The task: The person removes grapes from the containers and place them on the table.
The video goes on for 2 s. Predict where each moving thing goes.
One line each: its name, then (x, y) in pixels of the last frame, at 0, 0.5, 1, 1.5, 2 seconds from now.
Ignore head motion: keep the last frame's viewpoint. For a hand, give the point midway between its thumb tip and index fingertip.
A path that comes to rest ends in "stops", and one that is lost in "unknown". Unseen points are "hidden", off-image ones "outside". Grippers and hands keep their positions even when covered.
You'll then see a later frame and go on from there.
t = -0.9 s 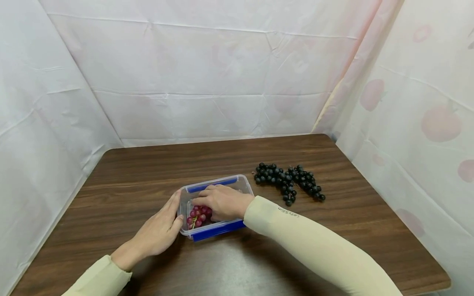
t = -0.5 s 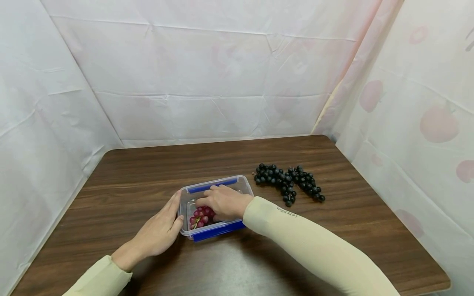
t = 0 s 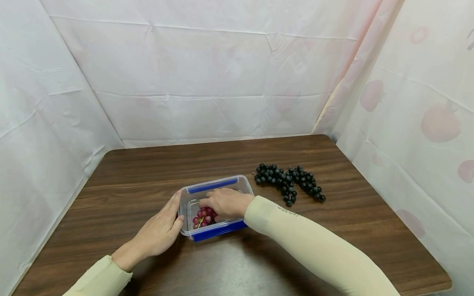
bunch of red grapes: (207, 215) (208, 212) (208, 207) (211, 200) (216, 196)
right hand: (205, 218) (206, 215) (207, 209) (212, 200) (217, 198)

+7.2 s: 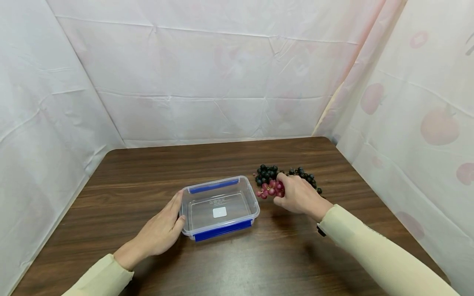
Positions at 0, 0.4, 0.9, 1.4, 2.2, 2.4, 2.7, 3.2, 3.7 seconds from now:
bunch of red grapes: (273, 189) (274, 194) (275, 199) (275, 203) (275, 207) (275, 207) (275, 208) (277, 213) (277, 213)
right hand: (276, 190) (276, 196) (276, 201) (277, 206) (277, 212) (279, 214) (279, 214) (275, 210) (273, 204)

